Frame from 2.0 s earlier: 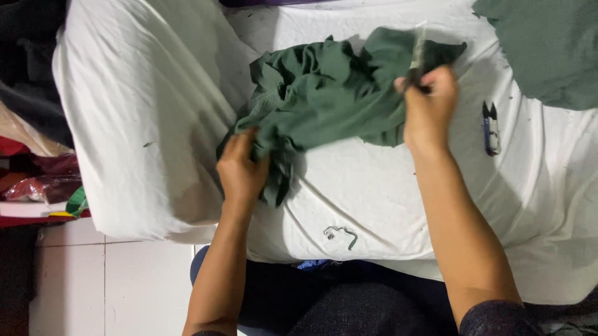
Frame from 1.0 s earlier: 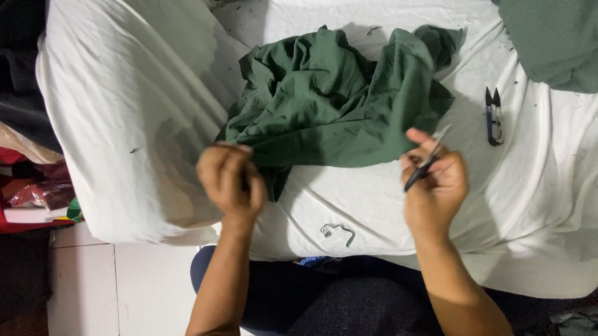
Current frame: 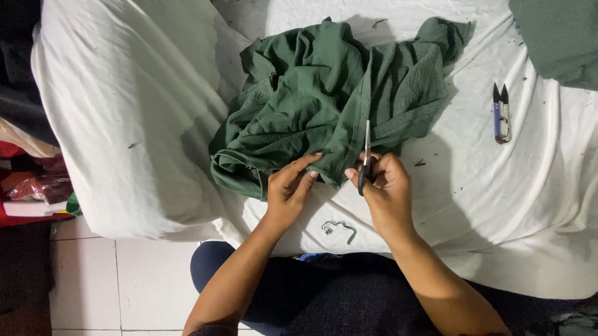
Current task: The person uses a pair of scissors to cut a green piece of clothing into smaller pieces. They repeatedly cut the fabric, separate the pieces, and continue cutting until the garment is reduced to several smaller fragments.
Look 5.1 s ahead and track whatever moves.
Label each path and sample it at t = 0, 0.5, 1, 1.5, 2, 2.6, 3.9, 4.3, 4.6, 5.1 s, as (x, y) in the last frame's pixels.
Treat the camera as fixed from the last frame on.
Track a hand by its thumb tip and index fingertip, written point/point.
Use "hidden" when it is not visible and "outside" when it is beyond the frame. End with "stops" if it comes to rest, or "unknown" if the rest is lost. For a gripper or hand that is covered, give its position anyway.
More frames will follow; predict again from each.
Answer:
crumpled green garment: (332, 105) (329, 104) (324, 107) (322, 112) (312, 124) (312, 125) (306, 93) (306, 112) (314, 122) (314, 121)
black-handled scissors: (365, 161) (379, 154) (360, 164) (412, 98) (416, 150) (422, 127) (408, 28) (411, 90) (332, 190) (330, 162)
left hand: (315, 171)/(319, 156) (318, 173)/(320, 170) (266, 154)/(279, 151) (313, 204)/(296, 140) (223, 143)/(223, 144) (179, 170)/(213, 171) (292, 163)/(289, 144) (288, 163)/(292, 181) (287, 156)/(301, 168) (287, 164)/(301, 148)
right hand: (349, 169)/(367, 172) (354, 162)/(371, 164) (339, 175)/(354, 174) (411, 118)/(422, 115) (393, 158)/(412, 169) (419, 134)/(433, 133) (386, 46)/(420, 44) (397, 103)/(425, 114) (321, 194)/(345, 190) (321, 173)/(346, 174)

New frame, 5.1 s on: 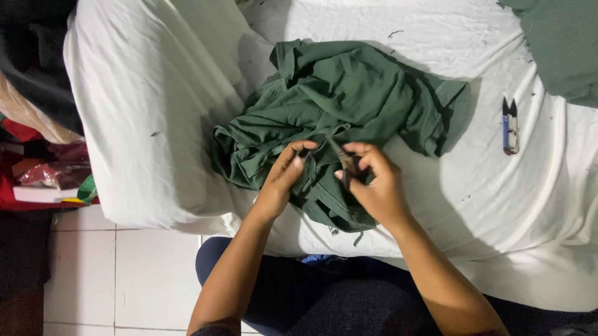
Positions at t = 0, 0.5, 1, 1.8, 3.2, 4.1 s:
crumpled green garment: (332, 119) (323, 125) (357, 44) (346, 113) stops
black-handled scissors: (345, 161) (395, 90) (515, 22) (445, 143) (420, 152) (355, 116)
left hand: (303, 159)/(316, 145) (359, 211)/(343, 153) (278, 53)/(291, 14) (277, 175)/(295, 126) (299, 142)/(291, 133) (297, 130)/(296, 113)
right hand: (334, 171)/(360, 172) (395, 106)/(409, 100) (492, 30)/(536, 40) (437, 143)/(460, 148) (401, 157)/(429, 159) (338, 126)/(354, 129)

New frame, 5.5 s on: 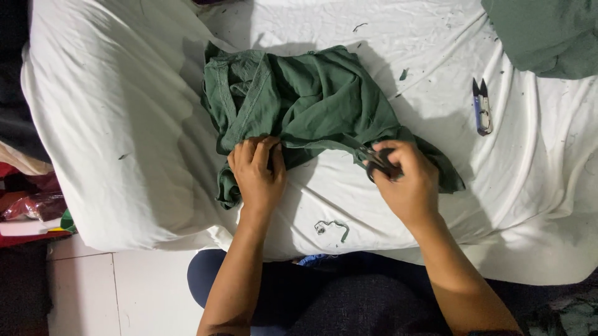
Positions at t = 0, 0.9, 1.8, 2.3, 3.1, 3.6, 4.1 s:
crumpled green garment: (304, 107) (308, 114) (307, 117) (304, 113) (298, 124) (289, 138) (329, 95)
black-handled scissors: (376, 160) (384, 199) (389, 110) (411, 173) (367, 204) (335, 95) hidden
left hand: (277, 144)/(278, 143) (309, 177)/(308, 169) (340, 179)/(343, 161) (335, 154)/(333, 154) (326, 174)/(321, 158) (289, 183)/(279, 165) (258, 126)/(237, 93)
right hand: (374, 159)/(388, 166) (373, 205)/(390, 202) (379, 113)/(403, 114) (394, 183)/(413, 181) (355, 204)/(375, 203) (326, 99)/(340, 101) unknown

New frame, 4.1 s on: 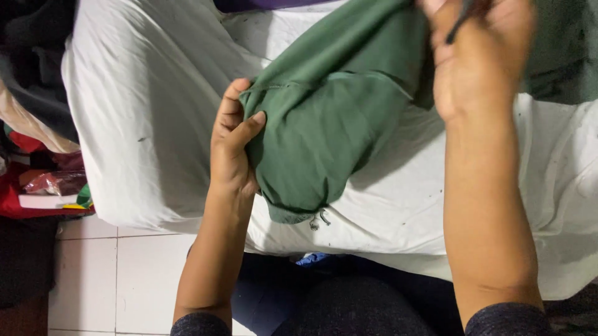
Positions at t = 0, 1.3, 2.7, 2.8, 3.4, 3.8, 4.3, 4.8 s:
crumpled green garment: (332, 98) (323, 122) (320, 121) (318, 122) (323, 120) (317, 120) (319, 130) (327, 124)
black-handled scissors: hidden (361, 213) (348, 117) (339, 106) (372, 230) (388, 128) (362, 58) (440, 103)
left hand: (264, 119)/(249, 88) (316, 203)/(317, 177) (283, 152)/(282, 135) (275, 148)/(277, 134) (273, 148)/(274, 139) (303, 162)/(301, 162) (320, 193)/(318, 175) (311, 165)/(296, 131)

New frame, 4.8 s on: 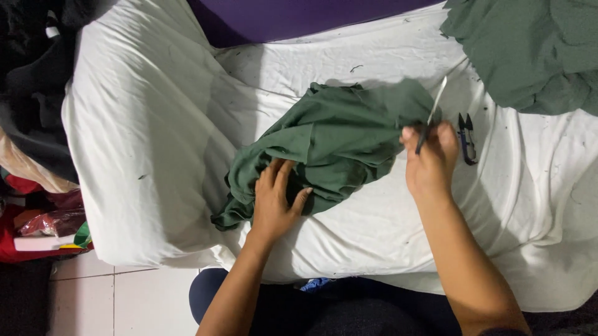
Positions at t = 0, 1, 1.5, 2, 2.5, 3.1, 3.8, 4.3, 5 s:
black-handled scissors: (429, 121) (402, 125) (381, 162) (356, 182) (410, 181) (398, 203) (376, 174) (392, 205) (394, 201)
left hand: (310, 188)/(293, 156) (309, 161)/(319, 156) (299, 191)/(302, 184) (346, 184)/(342, 172) (313, 197)/(309, 193) (338, 243)/(331, 243) (355, 177)/(345, 157) (359, 174)/(352, 168) (362, 176)/(355, 174)
right hand: (403, 128)/(425, 133) (391, 139)/(412, 139) (375, 172)/(392, 171) (365, 175)/(374, 184) (382, 184)/(406, 184) (377, 209)/(394, 210) (370, 172)/(385, 176) (382, 214)/(401, 212) (392, 202)/(406, 206)

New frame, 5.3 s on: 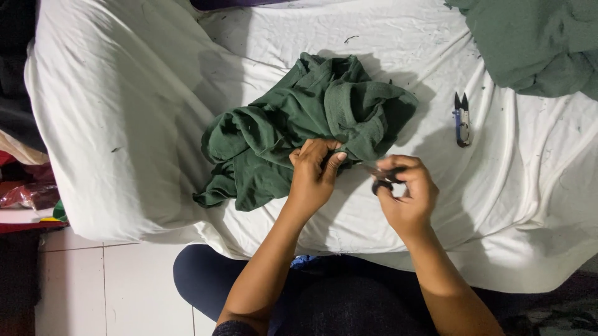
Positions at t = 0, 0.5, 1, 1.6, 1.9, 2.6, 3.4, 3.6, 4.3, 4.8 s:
crumpled green garment: (304, 124) (303, 123) (304, 130) (301, 90) (304, 84) (304, 96) (305, 97) (305, 99) (301, 98) (293, 95)
black-handled scissors: (381, 175) (377, 156) (413, 158) (377, 88) (400, 122) (362, 133) (381, 138) (382, 140) (375, 147) (310, 133)
left hand: (343, 154)/(339, 153) (341, 155)/(339, 155) (352, 185)/(352, 177) (253, 84)/(251, 89) (244, 117)/(247, 89) (313, 164)/(309, 157) (295, 165)/(293, 168) (281, 164)/(284, 171) (305, 150)/(295, 163) (304, 163)/(292, 159)
right hand: (381, 170)/(394, 180) (364, 152)/(381, 158) (393, 162)/(409, 168) (358, 95)/(380, 99) (378, 125)/(399, 136) (367, 146)/(377, 143) (368, 141)/(385, 147) (367, 144)/(386, 149) (362, 151)/(379, 160) (323, 134)/(329, 135)

